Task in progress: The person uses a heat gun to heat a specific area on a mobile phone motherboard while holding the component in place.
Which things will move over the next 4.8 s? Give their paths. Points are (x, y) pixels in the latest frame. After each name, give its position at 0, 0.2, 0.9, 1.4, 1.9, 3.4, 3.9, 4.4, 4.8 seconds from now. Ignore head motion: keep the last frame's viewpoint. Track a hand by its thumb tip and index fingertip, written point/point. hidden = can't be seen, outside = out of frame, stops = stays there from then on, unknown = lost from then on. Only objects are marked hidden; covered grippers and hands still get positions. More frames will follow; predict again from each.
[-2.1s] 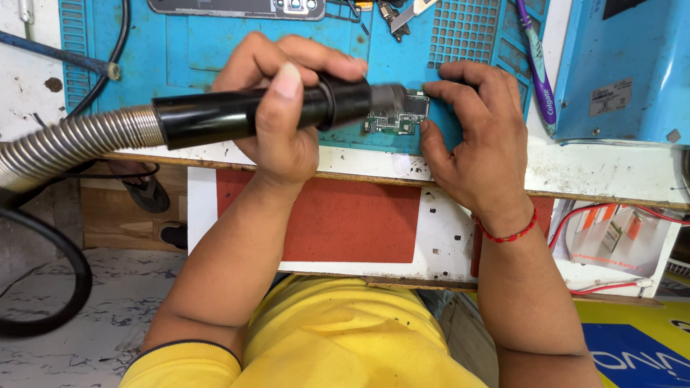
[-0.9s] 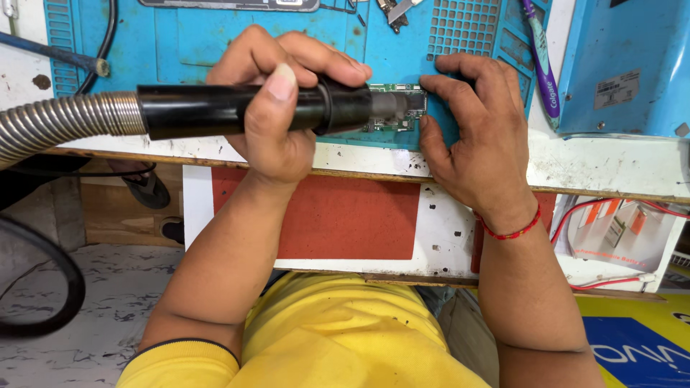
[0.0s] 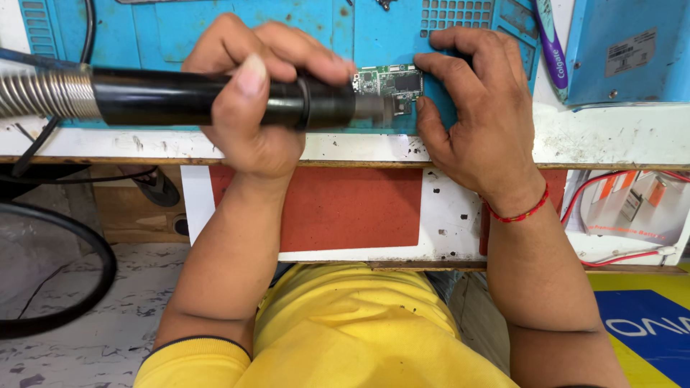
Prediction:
black hot air gun handpiece: (226, 101) (232, 110) (236, 109) (230, 108) (228, 104) (232, 109) (230, 107) (225, 109) (232, 115)

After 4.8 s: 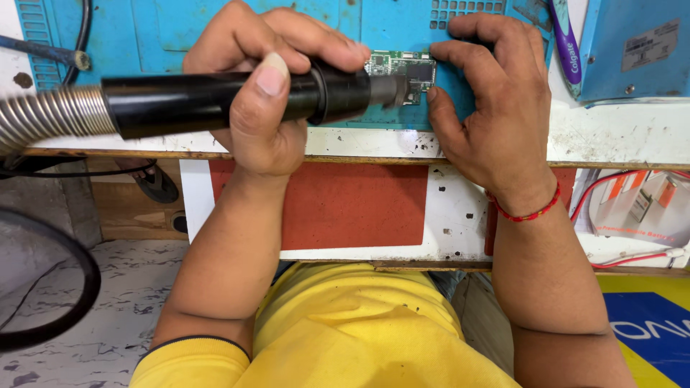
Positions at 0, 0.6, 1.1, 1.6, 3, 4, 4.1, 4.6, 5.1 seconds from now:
left hand: (263, 57)/(279, 55) (263, 59)/(277, 54) (263, 62)/(279, 55) (270, 63)/(285, 58) (269, 66)/(283, 58) (279, 68)/(285, 60) (282, 74)/(291, 64) (273, 67)/(286, 61) (278, 75)/(289, 64)

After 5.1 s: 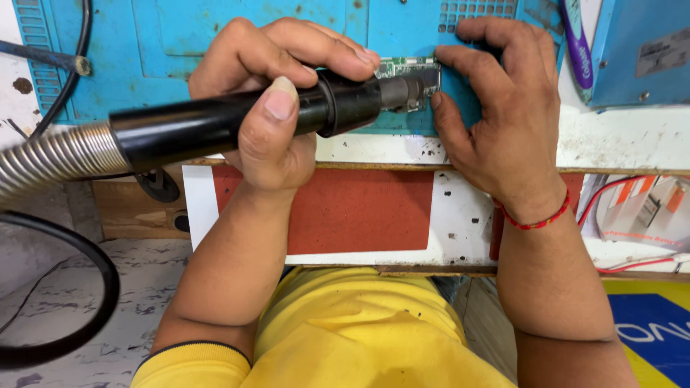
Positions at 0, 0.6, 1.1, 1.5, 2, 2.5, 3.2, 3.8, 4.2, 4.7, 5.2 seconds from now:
black hot air gun handpiece: (250, 119) (237, 109) (249, 115) (235, 103) (237, 111) (229, 97) (234, 102) (247, 104) (230, 93) (236, 101) (230, 100)
left hand: (282, 83)/(293, 69) (273, 77)/(289, 66) (281, 77)/(296, 72) (257, 61)/(282, 61) (266, 71)/(289, 71) (253, 51)/(278, 58) (260, 53)/(280, 58) (269, 60)/(290, 64) (250, 48)/(277, 54) (257, 56)/(280, 53) (255, 53)/(279, 52)
right hand: (446, 98)/(448, 62) (456, 103)/(447, 64) (455, 104)/(445, 66) (457, 104)/(447, 66) (456, 105)/(450, 68) (455, 102)/(446, 62) (455, 102)/(448, 62) (456, 99)/(450, 63) (456, 102)/(449, 64) (457, 101)/(450, 64) (461, 98)/(455, 60)

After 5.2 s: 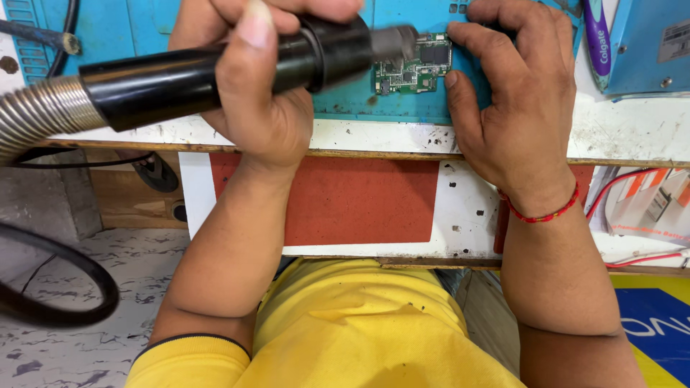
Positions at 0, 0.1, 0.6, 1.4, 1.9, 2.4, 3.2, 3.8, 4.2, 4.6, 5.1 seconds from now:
black hot air gun handpiece: (231, 77) (243, 81) (237, 76) (236, 71) (246, 77) (244, 80) (241, 75) (266, 87) (223, 62) (251, 68) (230, 86)
left hand: (257, 25)/(283, 27) (264, 32)/(288, 31) (263, 23)/(290, 30) (258, 24)/(288, 31) (272, 27)/(295, 34) (269, 25)/(291, 32) (263, 26)/(291, 44) (276, 34)/(297, 50) (242, 19)/(281, 26) (247, 24)/(275, 48) (240, 25)/(272, 44)
right hand: (468, 85)/(464, 44) (470, 86)/(465, 45) (471, 88)/(464, 44) (466, 82)/(463, 41) (464, 81)/(462, 41) (466, 82)/(463, 40) (462, 90)/(460, 52) (452, 89)/(455, 50) (455, 84)/(458, 45) (456, 92)/(457, 56) (452, 88)/(453, 46)

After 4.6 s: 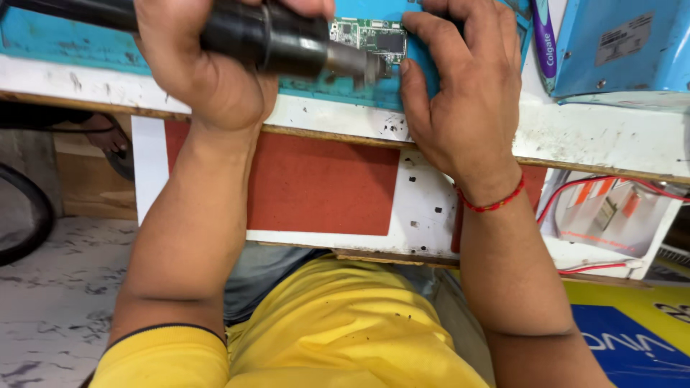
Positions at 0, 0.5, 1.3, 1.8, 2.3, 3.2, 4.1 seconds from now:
black hot air gun handpiece: (199, 24) (172, 35) (210, 18) (216, 30) (198, 25) (189, 14) (219, 31)
left hand: outside/(226, 4) outside outside outside/(262, 13) outside outside outside
right hand: (416, 71)/(414, 31) (411, 67)/(411, 22) (423, 59)/(423, 16) (424, 58)/(421, 10) (420, 62)/(419, 16) (428, 58)/(425, 20) (432, 64)/(425, 21)

